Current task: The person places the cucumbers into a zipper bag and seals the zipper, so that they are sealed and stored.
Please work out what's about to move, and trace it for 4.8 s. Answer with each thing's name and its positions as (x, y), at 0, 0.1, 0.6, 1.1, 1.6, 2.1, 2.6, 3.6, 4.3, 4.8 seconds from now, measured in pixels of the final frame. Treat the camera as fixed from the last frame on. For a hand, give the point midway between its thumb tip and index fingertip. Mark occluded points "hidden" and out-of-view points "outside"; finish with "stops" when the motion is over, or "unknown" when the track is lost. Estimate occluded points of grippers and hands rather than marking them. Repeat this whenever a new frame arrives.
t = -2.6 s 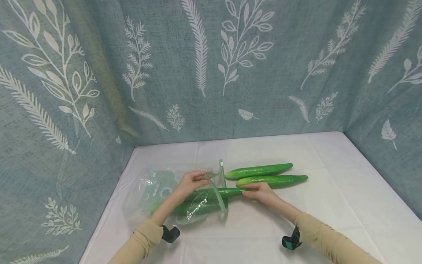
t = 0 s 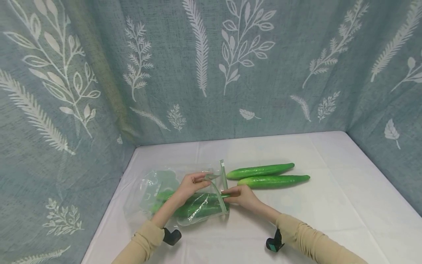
right hand: (214, 194) (214, 195) (214, 194) (218, 194) (226, 193) (232, 196) (243, 195) (266, 189) (282, 178) (289, 174)

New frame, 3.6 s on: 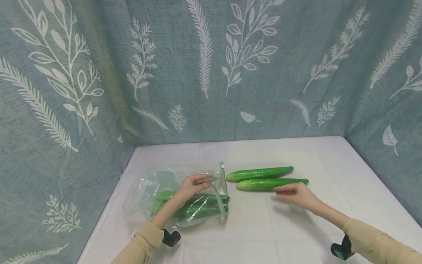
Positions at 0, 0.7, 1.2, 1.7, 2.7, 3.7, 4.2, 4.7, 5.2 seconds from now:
right hand: (266, 191) (282, 180) (289, 176) (292, 175) (290, 178) (291, 182) stops

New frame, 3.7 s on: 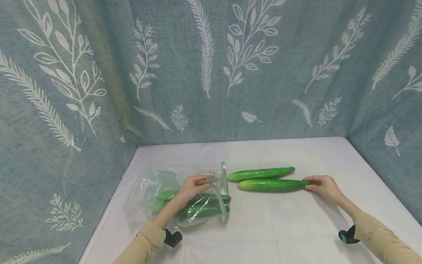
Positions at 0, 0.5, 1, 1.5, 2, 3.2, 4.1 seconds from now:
green cucumber: (274, 186) (275, 186) (275, 184) (274, 184) (273, 182) (266, 182) (253, 188)
right hand: (293, 182) (294, 182) (295, 182) (294, 182) (295, 181) (286, 180) (274, 183)

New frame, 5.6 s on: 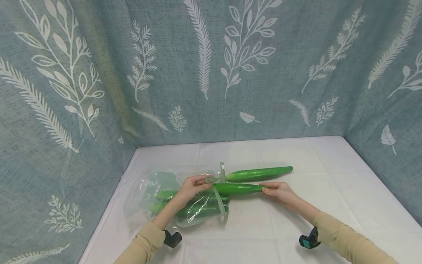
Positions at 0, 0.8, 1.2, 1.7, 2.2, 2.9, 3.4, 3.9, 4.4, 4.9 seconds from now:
green cucumber: (229, 189) (219, 189) (211, 189) (204, 188) (198, 187) (196, 185) stops
right hand: (251, 185) (240, 186) (232, 187) (224, 188) (216, 190) (216, 189) (216, 189) (218, 189) (233, 188) (256, 181)

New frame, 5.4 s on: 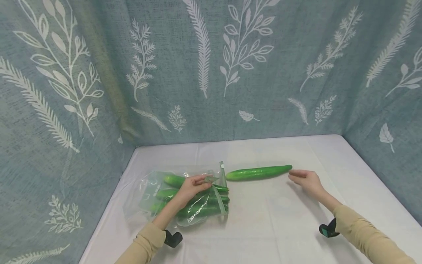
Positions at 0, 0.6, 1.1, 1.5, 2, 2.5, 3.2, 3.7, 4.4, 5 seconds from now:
green cucumber: (258, 173) (258, 173) (259, 172) (259, 172) (259, 172) (259, 173) (262, 170) (264, 169) (259, 177) (249, 179)
right hand: (278, 172) (280, 163) (276, 165) (276, 168) (277, 170) (278, 173) (281, 171) (285, 170) (281, 174) (270, 176)

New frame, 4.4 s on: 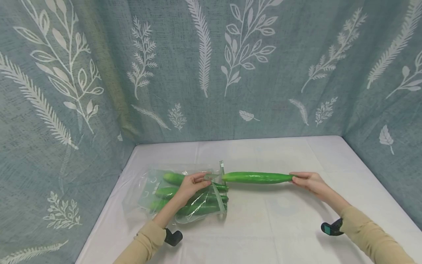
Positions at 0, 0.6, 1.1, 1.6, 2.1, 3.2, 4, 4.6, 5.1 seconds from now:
green cucumber: (258, 177) (249, 179) (241, 180) (229, 180) (218, 178) (202, 175) (197, 175) stops
left hand: (203, 177) (203, 177) (203, 177) (203, 177) (204, 177) (205, 176) (206, 177) (211, 181) (215, 169)
right hand: (280, 174) (269, 176) (262, 178) (251, 178) (239, 177) (219, 175) (216, 175) (224, 179) (220, 209)

